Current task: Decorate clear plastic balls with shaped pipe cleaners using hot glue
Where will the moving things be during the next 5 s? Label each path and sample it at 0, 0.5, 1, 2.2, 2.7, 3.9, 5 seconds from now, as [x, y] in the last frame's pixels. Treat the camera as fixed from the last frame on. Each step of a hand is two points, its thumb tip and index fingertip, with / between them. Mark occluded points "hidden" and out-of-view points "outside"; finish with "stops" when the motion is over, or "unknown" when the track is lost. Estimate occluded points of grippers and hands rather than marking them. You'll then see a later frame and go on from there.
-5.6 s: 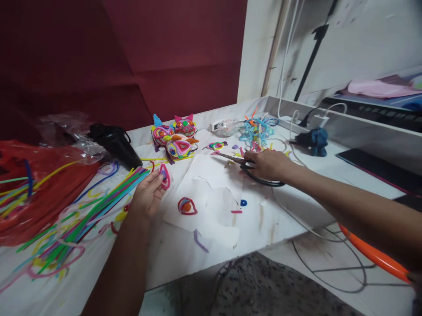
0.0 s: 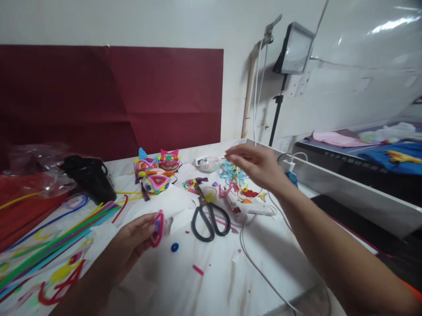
pink pipe-cleaner eye with purple centre: [158, 228] [156, 230] hidden [137, 226] [150, 235] [167, 270] [167, 270]
clear plastic ball half with beads: [209, 165] [208, 168] [201, 169] [198, 187] [206, 180] [196, 194] [185, 223]
clear plastic ball lid half: [209, 162] [208, 165] [200, 165] [198, 183] [205, 176] [196, 189] [184, 219]
right hand: [231, 157]/[225, 155] [209, 170]/[209, 165] [210, 169]/[212, 172] [207, 195]/[206, 197] [211, 186]/[209, 188] [210, 190]/[211, 191] [198, 207]/[199, 211]

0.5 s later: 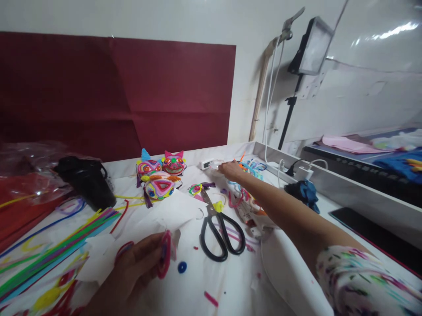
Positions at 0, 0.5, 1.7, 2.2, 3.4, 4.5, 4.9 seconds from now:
pink pipe-cleaner eye with purple centre: [165, 254] hidden [141, 245] [157, 259] [179, 309] stops
clear plastic ball half with beads: [216, 172] [213, 175] [209, 196] [216, 187] [209, 205] [198, 242] [202, 243]
clear plastic ball lid half: [216, 169] [212, 171] [209, 191] [215, 183] [209, 200] [197, 238] [202, 238]
right hand: [217, 174]/[217, 169] [224, 176]/[225, 179] [219, 205]/[217, 207] [222, 193]/[219, 196] [227, 202]/[225, 202] [215, 225]/[214, 228] [222, 224]/[219, 229]

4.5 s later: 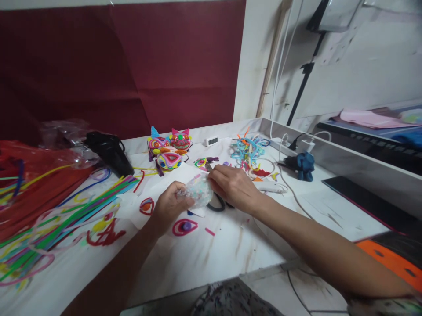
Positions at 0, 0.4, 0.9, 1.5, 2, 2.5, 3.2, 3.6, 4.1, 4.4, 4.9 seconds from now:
clear plastic ball half with beads: [198, 192] [202, 192] [196, 189] [195, 190] [194, 193] [196, 197] [200, 199] [195, 204] stops
clear plastic ball lid half: [198, 189] [201, 188] [196, 187] [195, 187] [193, 190] [196, 194] [199, 196] [194, 201] stops
left hand: [194, 198]/[185, 193] [196, 199]/[187, 195] [191, 198]/[182, 195] [191, 199]/[185, 198] [192, 200]/[186, 200] [193, 204]/[187, 202] [193, 206]/[186, 205] [193, 208]/[188, 207] [190, 208]/[184, 208] [193, 212]/[185, 210] [192, 211]/[185, 210]
right hand: [211, 179]/[211, 183] [217, 179]/[214, 182] [223, 169]/[222, 172] [205, 185]/[203, 187] [205, 180]/[205, 186] [203, 185]/[200, 187] [204, 182]/[203, 184] [203, 194]/[209, 199] [203, 189]/[200, 193] [207, 192]/[207, 195] [205, 190]/[210, 197]

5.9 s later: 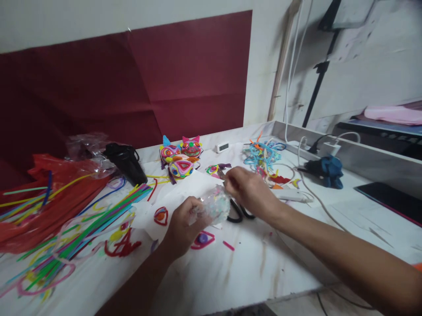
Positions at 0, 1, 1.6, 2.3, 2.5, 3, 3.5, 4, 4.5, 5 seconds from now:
clear plastic ball half with beads: [214, 207] [215, 211] [221, 208] [223, 211] [225, 214] [228, 218] [221, 211] [225, 221] [240, 231] [220, 218]
clear plastic ball lid half: [214, 204] [214, 208] [219, 205] [218, 209] [220, 212] [222, 215] [216, 207] [220, 216] [233, 222] [214, 208]
left hand: [208, 215]/[201, 214] [213, 221]/[207, 221] [212, 220]/[202, 217] [204, 217]/[199, 206] [203, 218]/[199, 208] [206, 219]/[201, 210] [200, 214]/[202, 199] [200, 215]/[206, 204] [218, 231]/[213, 216] [201, 216]/[199, 208]
right hand: [228, 183]/[227, 187] [225, 200]/[230, 208] [240, 186]/[244, 193] [243, 192]/[233, 192] [240, 194]/[234, 197] [244, 201]/[246, 208] [248, 190]/[246, 196] [247, 201]/[240, 202] [261, 206]/[261, 216] [263, 225]/[254, 214]

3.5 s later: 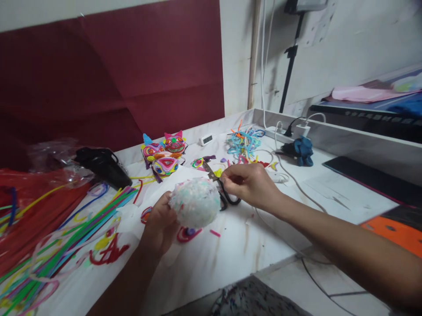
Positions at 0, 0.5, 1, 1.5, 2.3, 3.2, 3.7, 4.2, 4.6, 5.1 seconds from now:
clear plastic ball half with beads: [196, 204] [200, 213] [212, 219] [193, 208] [202, 203] [215, 199] [217, 186] [206, 178] [203, 175] [203, 175]
clear plastic ball lid half: [195, 200] [199, 209] [211, 214] [191, 203] [200, 199] [211, 201] [187, 196] [175, 190] [183, 193] [191, 194]
left hand: [177, 210]/[182, 195] [179, 211]/[186, 199] [193, 224]/[192, 209] [177, 212]/[177, 204] [209, 213]/[197, 210] [208, 214]/[204, 209] [172, 201]/[174, 193] [162, 192]/[161, 185] [168, 192]/[171, 180] [178, 198]/[179, 182]
right hand: [225, 180]/[224, 186] [222, 190]/[218, 192] [236, 193]/[236, 202] [237, 210]/[228, 202] [222, 219]/[214, 208] [232, 187]/[229, 193] [231, 177]/[229, 176] [219, 176]/[217, 172] [193, 193]/[195, 184] [196, 209]/[205, 197]

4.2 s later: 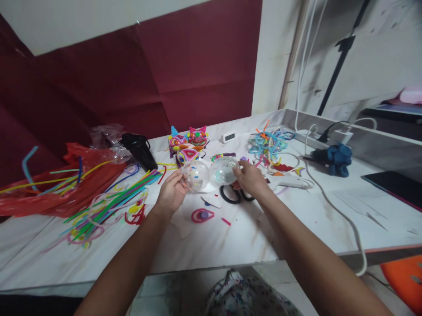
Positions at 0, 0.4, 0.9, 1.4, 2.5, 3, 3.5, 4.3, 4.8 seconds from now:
pink pipe-cleaner eye with white paper backing: hidden hidden hidden hidden [215, 189] [215, 189] [215, 189] [211, 194] [216, 199]
clear plastic ball half with beads: [224, 170] [222, 166] [222, 166] [222, 166] [222, 166] [222, 166] [209, 164] [193, 174] [193, 174]
clear plastic ball lid half: [195, 176] [203, 180] [210, 181] [211, 182] [213, 215] [244, 195] [243, 175] [220, 170] [220, 170]
left hand: [184, 175]/[184, 169] [189, 176]/[193, 167] [198, 182]/[199, 170] [199, 181]/[208, 172] [196, 221]/[193, 227] [207, 179]/[209, 182] [207, 174]/[205, 176] [202, 220]/[201, 206] [198, 200]/[201, 197]
right hand: [237, 170]/[236, 167] [212, 180]/[213, 174] [213, 192]/[222, 185] [214, 194]/[222, 185] [219, 234]/[225, 222] [248, 212]/[257, 209] [249, 191]/[243, 189] [218, 209]/[215, 204] [227, 202]/[223, 202]

